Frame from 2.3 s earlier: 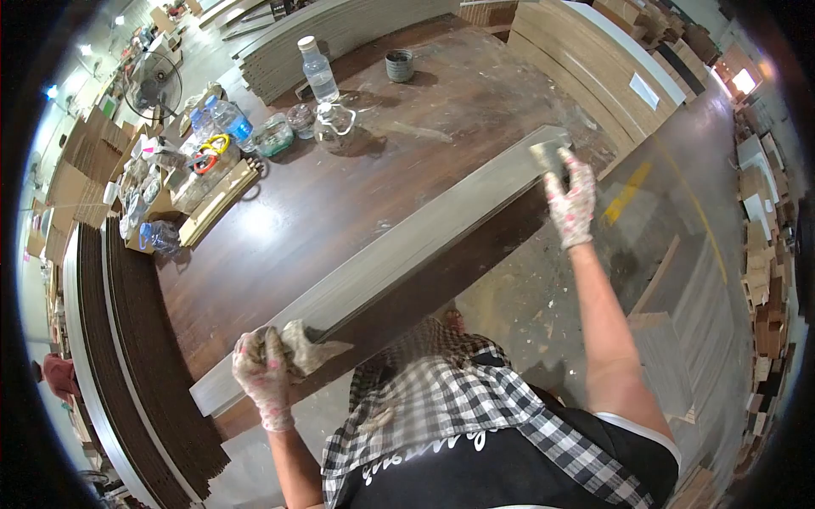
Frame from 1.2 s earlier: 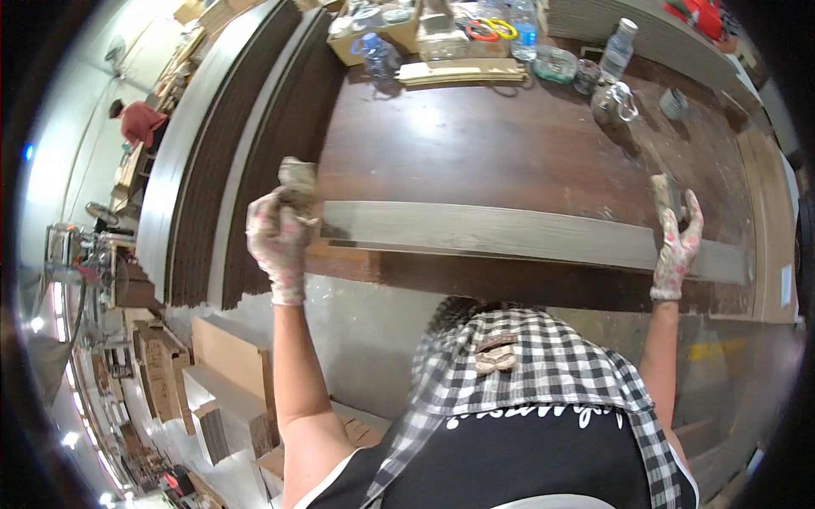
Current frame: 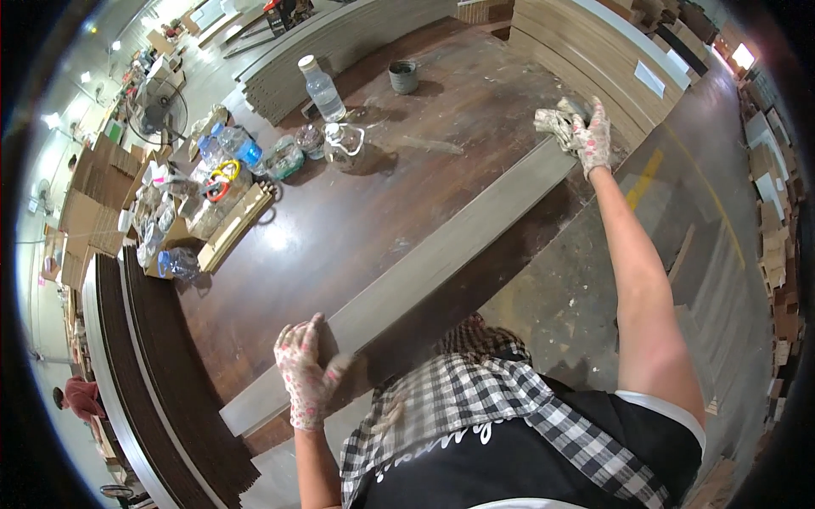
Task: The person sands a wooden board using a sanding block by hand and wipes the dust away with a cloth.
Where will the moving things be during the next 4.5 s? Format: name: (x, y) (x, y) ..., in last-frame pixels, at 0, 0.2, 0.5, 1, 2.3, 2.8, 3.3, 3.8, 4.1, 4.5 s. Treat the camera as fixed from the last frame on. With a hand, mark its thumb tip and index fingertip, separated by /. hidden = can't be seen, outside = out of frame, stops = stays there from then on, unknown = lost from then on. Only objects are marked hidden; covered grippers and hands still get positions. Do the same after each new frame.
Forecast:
stained crumpled cloth: (556, 125) (565, 131) (569, 147) (438, 209) (392, 264) (387, 274) stops
grey sanding block: (576, 111) (591, 106) (606, 113) (441, 145) (375, 218) (364, 231) (366, 229) stops
long grey wooden board: (427, 265) (432, 259) (361, 278) (130, 318) (160, 400) stops
left hand: (342, 342)/(321, 317) (348, 360)/(319, 315) (320, 370)/(283, 328) (178, 404)/(156, 409) outside (712, 417)/(746, 395) (690, 439)/(729, 415) (673, 478)/(717, 460) outside/(689, 502) outside
right hand: (575, 113)/(593, 93) (597, 113)/(618, 101) (613, 129)/(627, 112) (464, 163)/(473, 119) (382, 212)/(379, 182) (387, 210)/(384, 179) (382, 215)/(382, 182) (379, 222)/(383, 184) (378, 226)/(383, 186) (377, 229)/(382, 188)

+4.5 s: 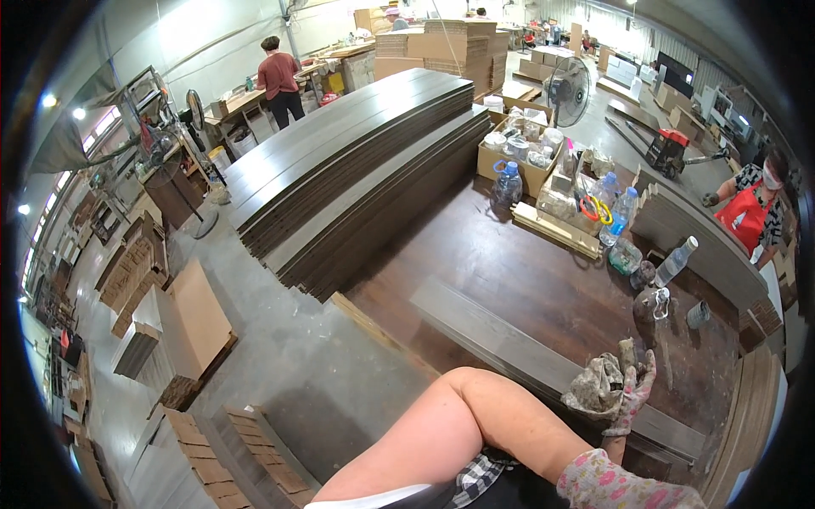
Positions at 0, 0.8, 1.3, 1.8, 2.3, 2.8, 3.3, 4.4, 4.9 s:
stained crumpled cloth: (595, 388) (632, 443) (635, 481) (651, 438) (539, 410) (510, 397) (521, 400) (511, 399) (498, 402)
grey sanding block: (628, 355) (666, 411) (661, 464) (683, 409) (631, 394) (494, 312) (437, 295) (493, 308) (453, 285)
long grey wooden board: (541, 365) (541, 365) (577, 388) (557, 392) stops
right hand: (631, 364)/(652, 353) (671, 433)/(673, 402) (660, 486)/(664, 462) (678, 429)/(690, 413) (633, 409)/(644, 389) (501, 323)/(505, 302) (449, 306)/(438, 287) (493, 325)/(494, 292) (461, 298)/(463, 273)

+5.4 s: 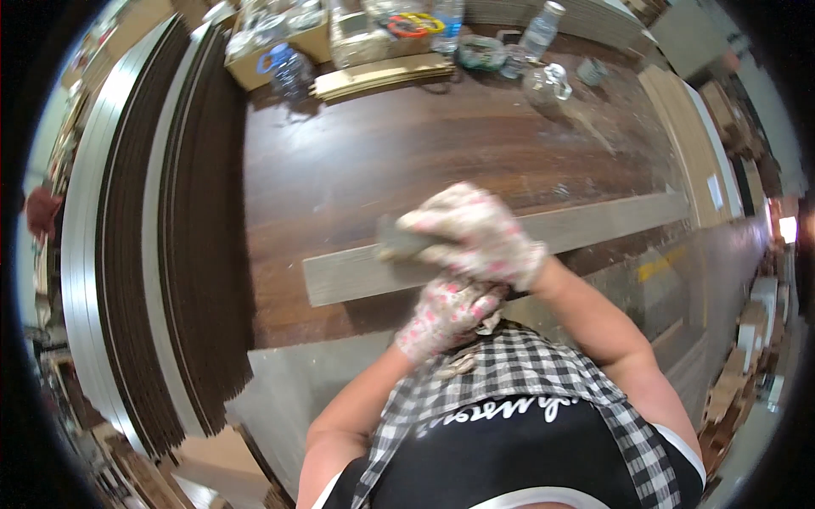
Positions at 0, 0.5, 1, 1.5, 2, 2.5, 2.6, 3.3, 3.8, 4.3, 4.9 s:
stained crumpled cloth: (488, 321) (482, 314) (557, 290) (547, 264) (541, 293) (540, 296) (536, 292) (540, 300) (544, 271) (547, 241) (524, 248)
grey sanding block: (405, 238) (489, 216) (552, 204) (683, 180) (558, 199) (611, 190) (649, 186) (563, 194) (384, 195) (625, 219) (691, 209)
left hand: (483, 308)/(500, 289) (483, 302)/(496, 284) (550, 280)/(567, 258) (548, 262)/(551, 249) (538, 288)/(543, 275) (538, 283)/(544, 270) (540, 280)/(544, 269) (537, 289)/(547, 270) (524, 292)/(534, 272) (542, 251)/(552, 201) (524, 257)/(534, 203)
right hand: (438, 255)/(420, 222) (511, 228)/(513, 201) (562, 215)/(567, 195) (682, 187)/(687, 177) (563, 215)/(567, 188) (619, 203)/(617, 181) (655, 197)/(654, 181) (571, 209)/(573, 184) (417, 213)/(405, 162) (619, 235)/(637, 213) (686, 214)/(695, 210)

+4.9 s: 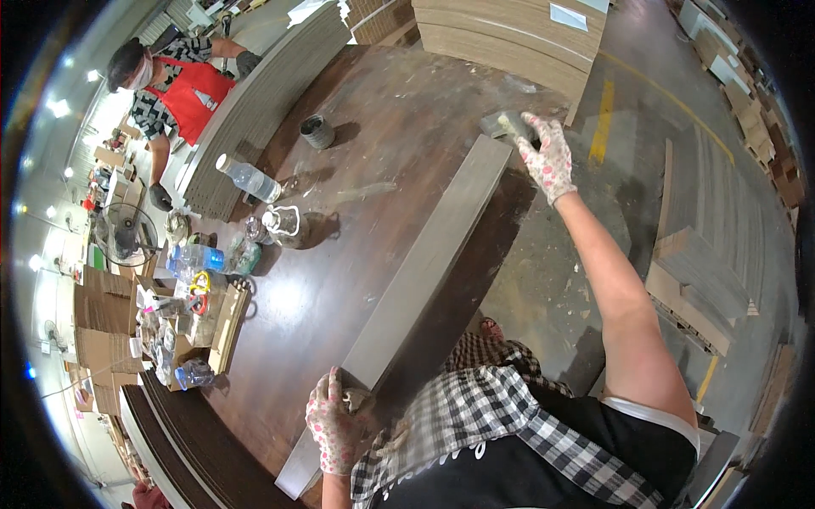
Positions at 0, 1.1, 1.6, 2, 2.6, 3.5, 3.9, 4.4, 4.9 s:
stained crumpled cloth: (357, 405) (353, 395) (294, 491) (295, 493) (297, 481) (315, 471) (321, 473) (342, 405) (299, 473)
grey sanding block: (514, 127) (418, 292) (348, 420) (328, 446) (290, 499) (385, 356) (431, 269) (384, 225) (380, 234)
left hand: (369, 404)/(334, 370) (363, 401)/(337, 368) (268, 472)/(264, 470) (283, 475)/(281, 471) (293, 467)/(286, 461) (301, 454)/(297, 451) (291, 451)/(290, 451) (332, 394)/(304, 375) (281, 480)/(269, 476)
right hand: (514, 143)/(521, 119) (431, 314)/(420, 279) (372, 428)/(349, 411) (347, 451)/(318, 442) (310, 498)/(287, 497) (392, 372)/(384, 351) (447, 281)/(441, 253) (403, 232)/(398, 192) (397, 240)/(389, 203)

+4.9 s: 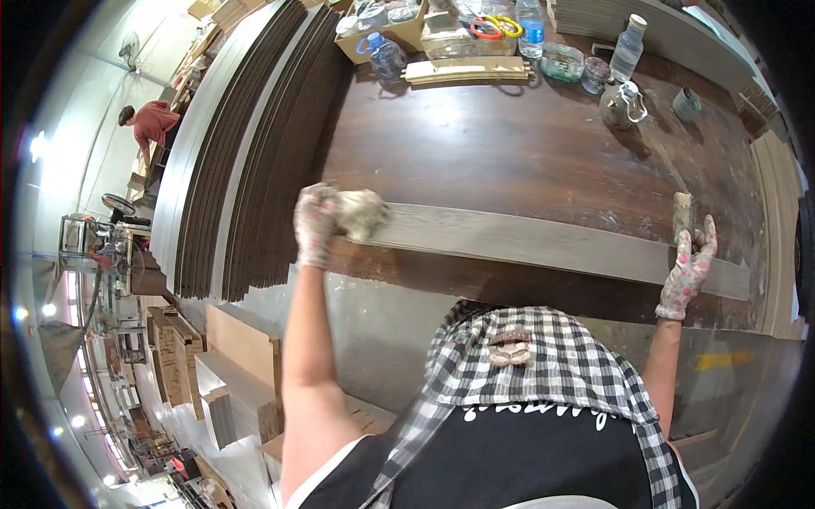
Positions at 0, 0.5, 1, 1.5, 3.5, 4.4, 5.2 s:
stained crumpled cloth: (360, 214) (603, 268) (589, 236) (675, 249) (620, 233) (400, 237) (395, 283)
grey sanding block: (683, 218) (695, 222) (611, 211) (695, 227) (682, 209) (698, 206) (471, 203)
long grey wooden board: (541, 242) (541, 242) (532, 241) (576, 235) (256, 126) stops
left hand: (336, 198)/(334, 183) (606, 256)/(596, 190) (520, 205)/(522, 182) (519, 263)/(533, 207) (620, 282)/(642, 245) (466, 232)/(461, 200) (403, 270)/(401, 245)
right hand: (686, 236)/(708, 220) (692, 237)/(719, 224) (608, 232)/(649, 206) (697, 242)/(717, 226) (675, 224)/(698, 209) (704, 224)/(717, 212) (491, 220)/(484, 185)

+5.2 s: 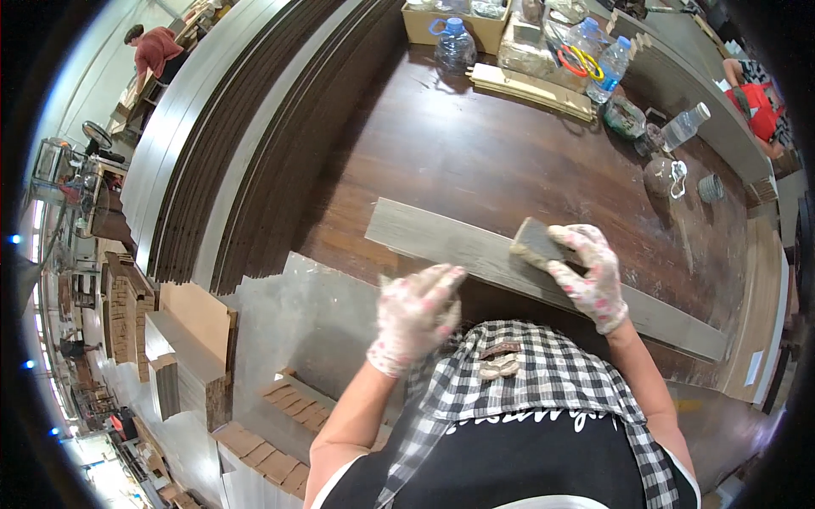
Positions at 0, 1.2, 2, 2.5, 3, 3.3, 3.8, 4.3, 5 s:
stained crumpled cloth: (439, 312) (414, 274) (414, 274) (408, 270) (431, 302) (469, 309) (543, 309) (517, 311) (504, 308)
grey sanding block: (539, 244) (381, 176) (416, 215) (473, 235) (538, 246) (658, 274) (668, 284) (710, 299) (720, 355)
long grey wooden board: (548, 271) (548, 271) (548, 271) (548, 271) (548, 271) (548, 271) (579, 288) (594, 290) (606, 285)
left hand: (448, 298)/(456, 272) (465, 302)/(471, 280) (456, 303)/(463, 286) (445, 300)/(458, 280) (436, 294)/(453, 273) (480, 297)/(497, 276) (546, 305)/(567, 250) (528, 299)/(556, 249) (516, 288)/(549, 246)
right hand: (554, 266)/(558, 231) (382, 192)/(386, 155) (441, 230)/(437, 192) (495, 257)/(499, 225) (552, 266)/(567, 244) (649, 281)/(659, 275) (667, 292)/(670, 294) (710, 308)/(709, 306) (713, 362)/(728, 350)

